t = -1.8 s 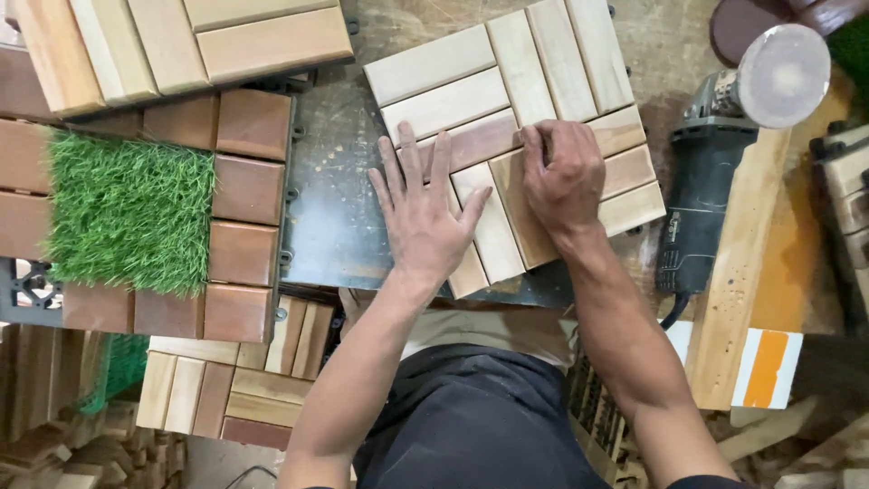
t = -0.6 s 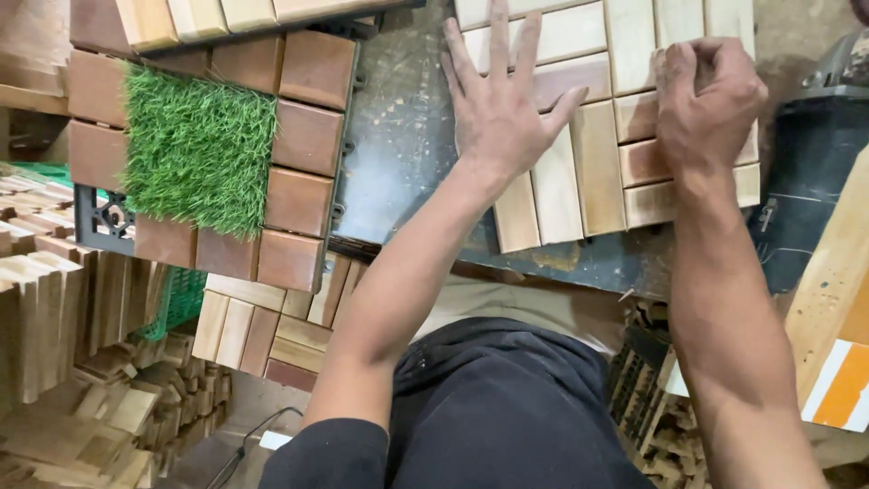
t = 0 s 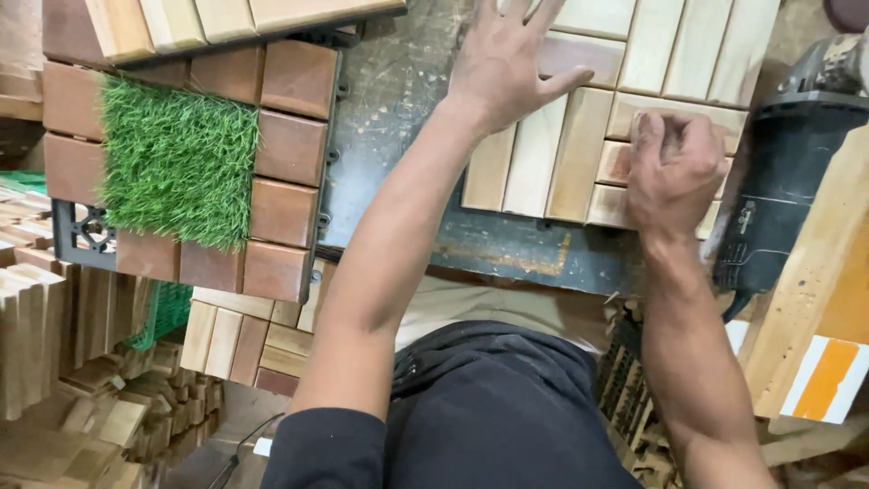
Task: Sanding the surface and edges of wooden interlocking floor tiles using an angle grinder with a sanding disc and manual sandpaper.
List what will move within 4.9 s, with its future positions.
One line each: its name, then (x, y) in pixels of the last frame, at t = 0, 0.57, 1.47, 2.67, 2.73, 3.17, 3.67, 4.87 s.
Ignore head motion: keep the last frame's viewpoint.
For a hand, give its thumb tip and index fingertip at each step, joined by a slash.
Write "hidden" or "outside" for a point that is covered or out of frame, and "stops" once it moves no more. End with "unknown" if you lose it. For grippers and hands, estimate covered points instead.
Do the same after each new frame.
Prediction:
pale wooden deck tile with a mauve slat: (615, 90) (617, 90) (618, 87) (616, 86) (616, 83) (615, 87) (616, 87) (571, 114)
folded sandpaper disc: (639, 125) (619, 107) (631, 123) (631, 123) (631, 123) (634, 121) (712, 126) (626, 214)
left hand: (592, 69)/outside (589, 67)/outside (586, 58)/outside (574, 61)/outside (573, 60)/outside (600, 45)/outside (580, 81)/(519, 7) (600, 53)/outside
right hand: (653, 113)/(658, 129) (626, 91)/(630, 106) (624, 421)/(743, 291) (628, 100)/(676, 53) (666, 109)/(709, 71) (640, 121)/(685, 107) (706, 132)/(714, 134) (641, 193)/(625, 196)

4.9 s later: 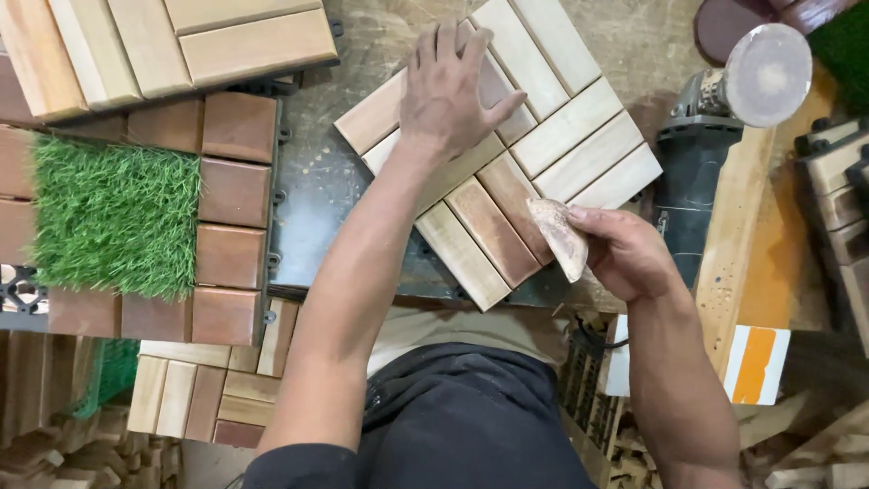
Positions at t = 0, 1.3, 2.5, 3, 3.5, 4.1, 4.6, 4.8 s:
pale wooden deck tile with a mauve slat: (504, 149) (513, 115) stops
folded sandpaper disc: (559, 236) (493, 146) (530, 229) (517, 94) (559, 237) (485, 133) (533, 225) (477, 197)
left hand: (521, 96)/(485, 40) (490, 51)/outside (491, 49)/outside (493, 48)/outside (490, 43)/outside (489, 45)/outside (490, 42)/outside (492, 41)/outside
right hand: (572, 215)/(559, 219) (491, 145)/(505, 167) (532, 244)/(551, 266) (516, 95)/(530, 118) (552, 247)/(573, 270) (485, 136)/(503, 150) (534, 209)/(542, 228) (476, 189)/(493, 202)

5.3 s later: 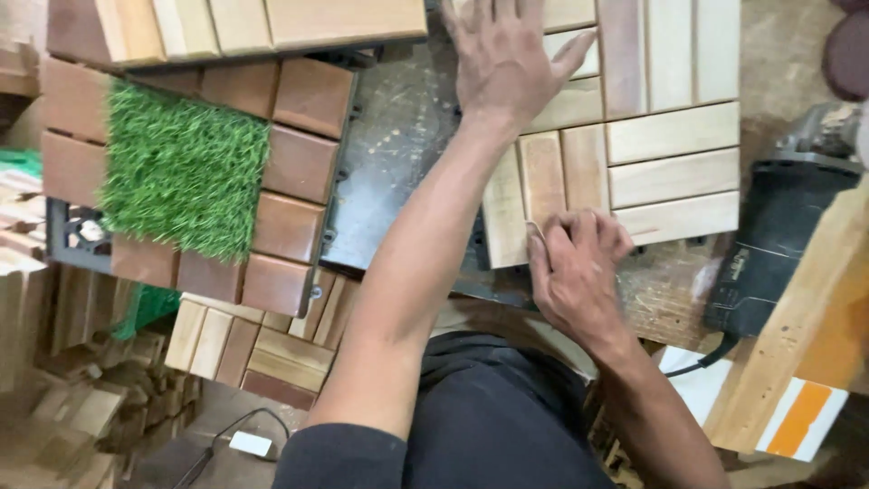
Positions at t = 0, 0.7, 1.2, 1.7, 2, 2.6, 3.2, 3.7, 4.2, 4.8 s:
pale wooden deck tile with a mauve slat: (604, 122) (605, 128) (610, 131) (603, 162) (610, 160) (610, 160) (613, 179) (618, 191) stops
folded sandpaper disc: (535, 234) (665, 241) (677, 183) (622, 283) (548, 223) (706, 307) (687, 292) stops
left hand: (596, 34)/outside (580, 41)/outside (546, 129)/(516, 60) (575, 128)/(579, 41) (584, 129)/(594, 43) (585, 110)/(561, 19) (498, 257)/(439, 167) (488, 258)/(439, 191) (490, 224)/(440, 161) (488, 291)/(453, 206)
right hand: (531, 238)/(542, 239) (670, 235)/(691, 264) (683, 186)/(704, 174) (617, 292)/(635, 293) (551, 224)/(569, 230) (701, 315)/(707, 339) (583, 288)/(649, 253) (625, 120)/(661, 60) (458, 219)/(458, 151) (625, 302)/(703, 275)

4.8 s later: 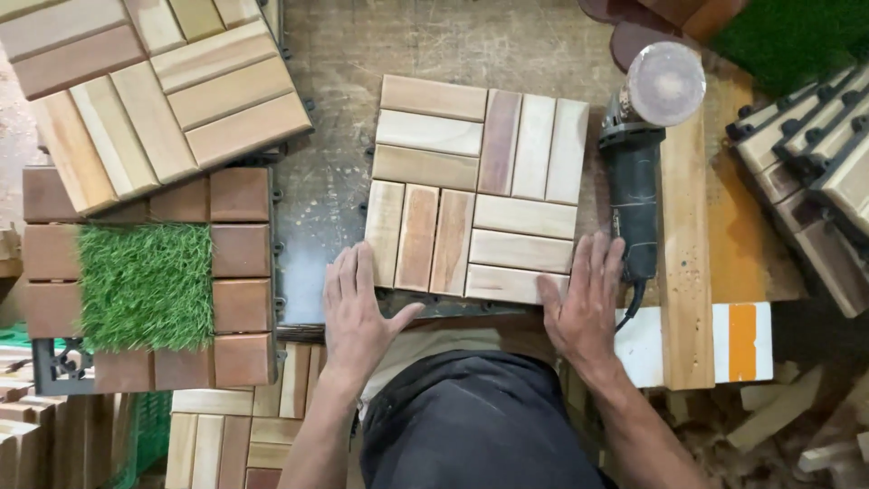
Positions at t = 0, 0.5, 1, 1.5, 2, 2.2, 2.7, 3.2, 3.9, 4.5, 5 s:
pale wooden deck tile with a mauve slat: (475, 193) (485, 175) (501, 100) (496, 121) (470, 161) (461, 169) (460, 161) (624, 149) outside outside outside
left hand: (424, 308)/(367, 245) (412, 293)/(334, 229) (327, 146)/(327, 124) (309, 168)/(330, 149) (379, 245)/(355, 214) (382, 247)/(360, 219) (377, 245)/(360, 223) (474, 230)/(448, 172) outside (785, 255)/(828, 201) (494, 259)/(494, 231)
right hand: (535, 280)/(584, 238) (612, 274)/(620, 236) (716, 138)/(678, 117) (695, 170)/(653, 155) (560, 240)/(578, 196) (549, 234)/(556, 197) (556, 227)/(559, 192) (680, 267)/(714, 212) outside outside (656, 230)/(673, 205)

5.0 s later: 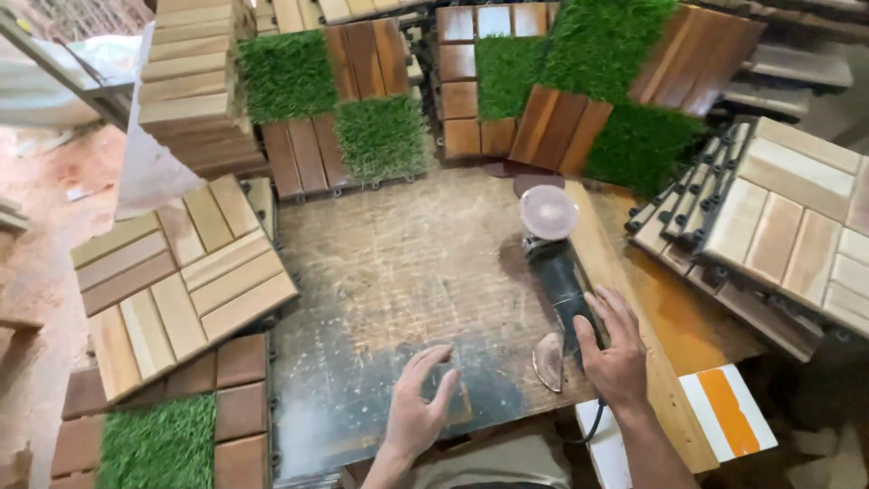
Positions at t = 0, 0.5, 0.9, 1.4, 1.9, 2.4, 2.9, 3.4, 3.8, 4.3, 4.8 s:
wooden deck tile with olive and orange slats: (179, 270) (179, 270) (175, 273) (175, 286) (143, 305) (150, 301) (169, 300) (258, 299) (410, 273) (426, 279) (422, 280)
left hand: (455, 373)/(452, 348) (258, 351)/(264, 331) (244, 301)/(271, 319) (272, 311)/(282, 315) (195, 393)/(201, 381) (130, 373)/(100, 383) (125, 359)/(126, 384) (208, 351)/(190, 381) (359, 322)/(332, 343) (410, 338)/(362, 312) (404, 289)/(383, 264)
right hand: (581, 319)/(587, 297) (535, 280)/(580, 248) (532, 277)/(576, 253) (538, 281)/(579, 249) (386, 302)/(392, 286) (200, 314)/(218, 278) (211, 304)/(269, 232) (323, 280)/(358, 244) (450, 278)/(484, 245) (463, 310)/(492, 260) (411, 338)/(416, 292)

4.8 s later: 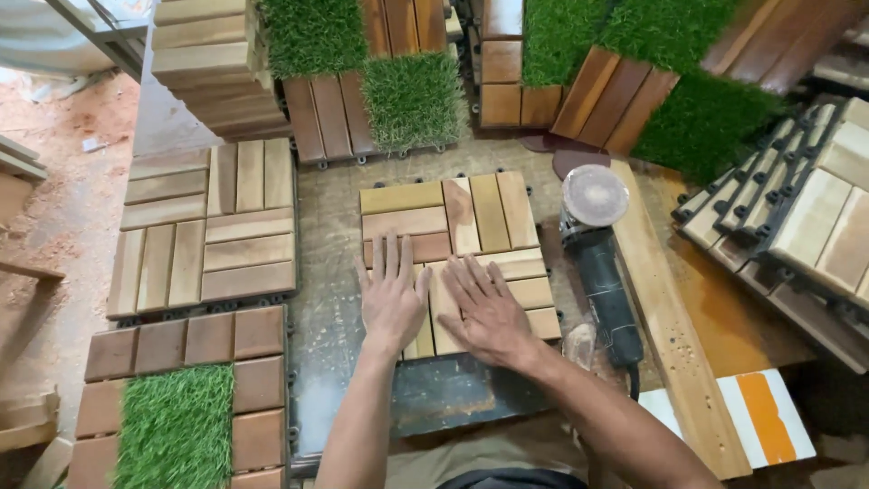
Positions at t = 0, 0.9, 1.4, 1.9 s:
left hand: (430, 269)/(408, 241) (408, 280)/(377, 248) (509, 375)/(477, 302) (472, 325)/(432, 278)
right hand: (435, 320)/(442, 273) (420, 339)/(423, 290) (561, 369)/(559, 357) (573, 279)/(620, 235)

